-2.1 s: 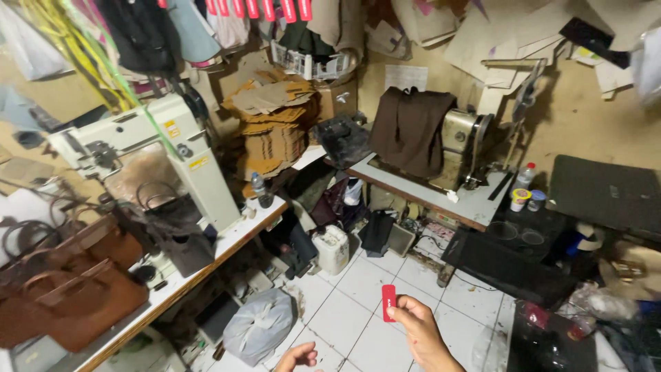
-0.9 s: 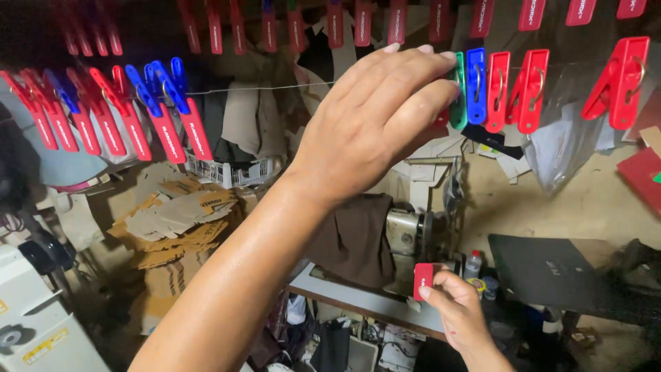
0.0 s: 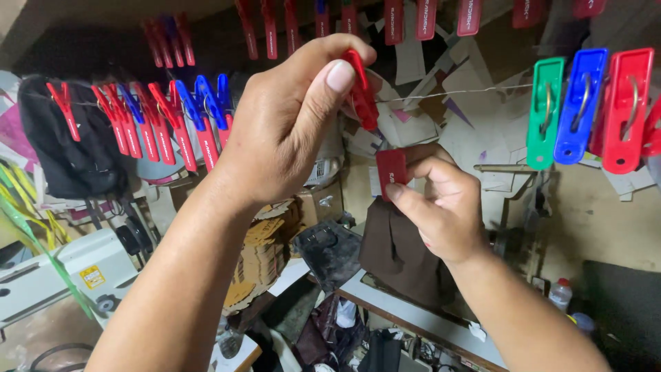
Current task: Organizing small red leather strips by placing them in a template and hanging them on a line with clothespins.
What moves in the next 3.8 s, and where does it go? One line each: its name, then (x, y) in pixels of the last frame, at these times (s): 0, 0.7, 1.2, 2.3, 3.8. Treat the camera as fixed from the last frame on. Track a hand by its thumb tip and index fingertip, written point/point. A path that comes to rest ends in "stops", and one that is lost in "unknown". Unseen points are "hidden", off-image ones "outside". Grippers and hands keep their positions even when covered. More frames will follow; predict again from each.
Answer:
red leather strip: (391, 173) (375, 157) (376, 150) (368, 142) (293, 135)
red clothespin: (360, 91) (366, 104) (367, 103) (352, 89) (275, 90)
left hand: (341, 71)/(369, 56) (355, 78)/(377, 79) (357, 84)/(379, 84) (322, 78)/(341, 23) outside/(227, 348)
right hand: (391, 186)/(397, 182) (376, 172)/(382, 169) (377, 166)/(383, 161) (372, 157)/(374, 159) (298, 151)/(306, 159)

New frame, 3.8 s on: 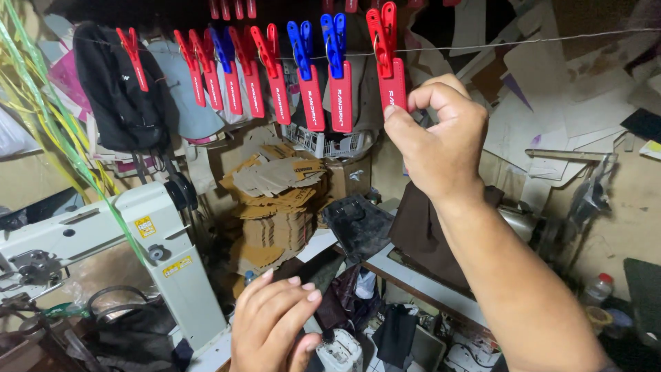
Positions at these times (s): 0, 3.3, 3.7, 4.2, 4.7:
right hand: (394, 108)/(403, 117) outside outside outside unknown

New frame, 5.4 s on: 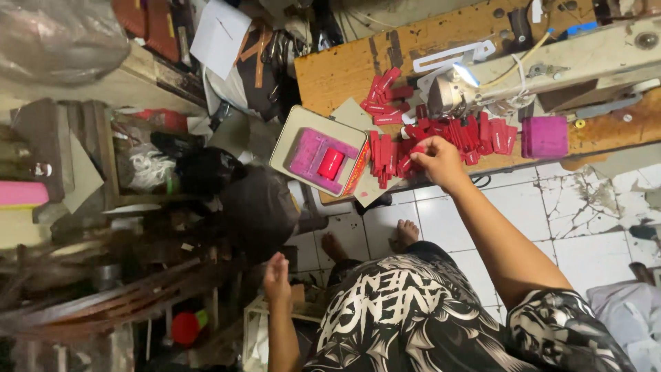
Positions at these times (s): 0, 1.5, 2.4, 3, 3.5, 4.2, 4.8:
red leather strip: (417, 153) (346, 201) (344, 179) (350, 169) (349, 166) (344, 164) (338, 163)
left hand: (283, 259)/(277, 253) (330, 208)/(331, 195) (336, 188)/(342, 169) (341, 168)/(344, 159) (339, 161)/(341, 157) (340, 162)/(341, 157) (325, 156)/(326, 153)
right hand: (411, 156)/(417, 148) (357, 208)/(366, 197) (340, 187)/(349, 191) (346, 162)/(348, 165) (341, 160)/(347, 163) (344, 166)/(350, 165) (340, 165)/(345, 160)

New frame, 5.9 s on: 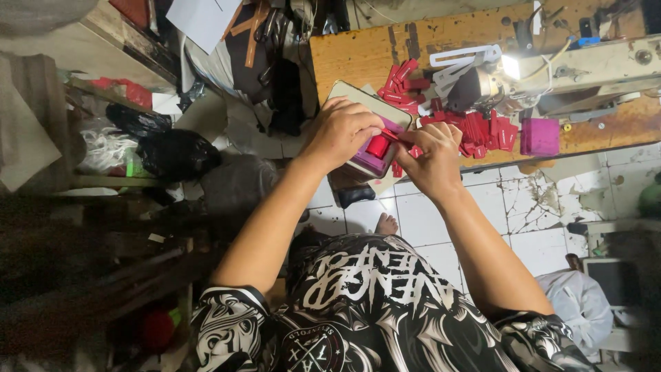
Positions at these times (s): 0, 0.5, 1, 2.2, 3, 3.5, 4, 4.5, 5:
red leather strip: (396, 137) (398, 137) (398, 135) (397, 129) (386, 128) (388, 133) (399, 139) stops
left hand: (380, 131)/(383, 126) (384, 134)/(386, 130) (386, 135)/(392, 128) (366, 126)/(375, 107) (381, 132)/(397, 97) (378, 133)/(392, 106) (389, 142)/(404, 116) (389, 142)/(404, 115) (397, 144)/(408, 115)
right hand: (397, 145)/(402, 140) (404, 143)/(409, 140) (403, 140)/(408, 137) (389, 140)/(402, 138) (392, 144)/(397, 135) (395, 146)/(399, 139) (412, 152)/(416, 147) (411, 145)/(415, 138) (410, 143)/(415, 135)

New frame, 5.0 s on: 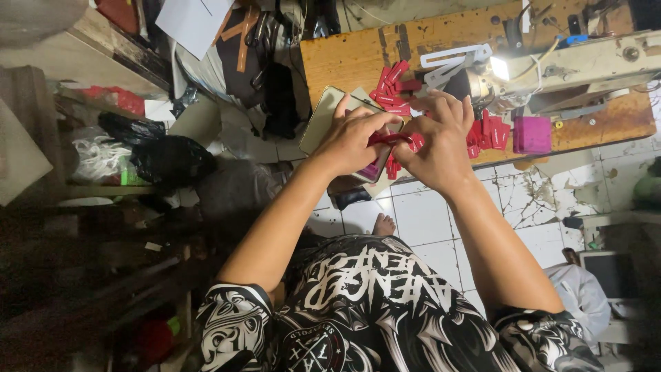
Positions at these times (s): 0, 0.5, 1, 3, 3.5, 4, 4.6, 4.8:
red leather strip: (393, 138) (422, 141) (426, 143) outside outside outside outside outside
left hand: (390, 148)/(399, 118) (423, 143)/(426, 95) (428, 148)/(430, 95) unknown
right hand: (402, 147)/(407, 139) (409, 162)/(419, 158) (420, 166)/(427, 163) outside outside outside outside outside

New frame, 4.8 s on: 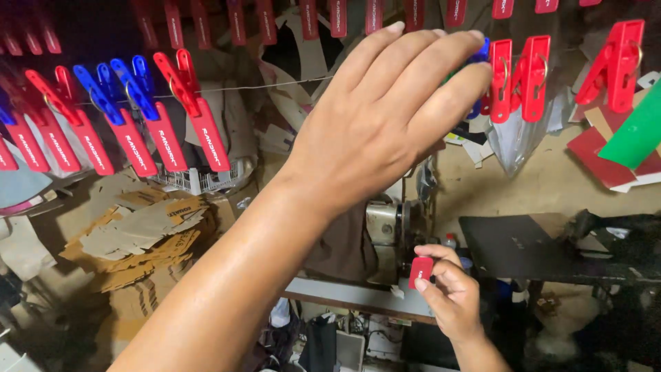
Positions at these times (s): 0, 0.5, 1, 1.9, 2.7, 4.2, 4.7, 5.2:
red leather strip: (420, 273) (403, 238) (331, 168) (307, 139) (306, 132) (276, 125) (286, 122) (311, 119)
green clothespin: (433, 87) (396, 87) (305, 59) (303, 87) (302, 86) (253, 73) (275, 78) (304, 87)
left hand: (448, 81)/(482, 66) (416, 114)/(407, 58) (317, 53)/(314, 54) (320, 62)/(311, 79) (320, 72)/(315, 78) (156, 180)/(167, 127) (110, 365)/(121, 307) unknown
right hand: (420, 280)/(418, 279) (406, 243)/(406, 245) (338, 175)/(342, 174) (320, 149)/(325, 149) (315, 142)/(321, 141) (275, 142)/(281, 144) (280, 144)/(287, 150) (317, 246)/(317, 247)

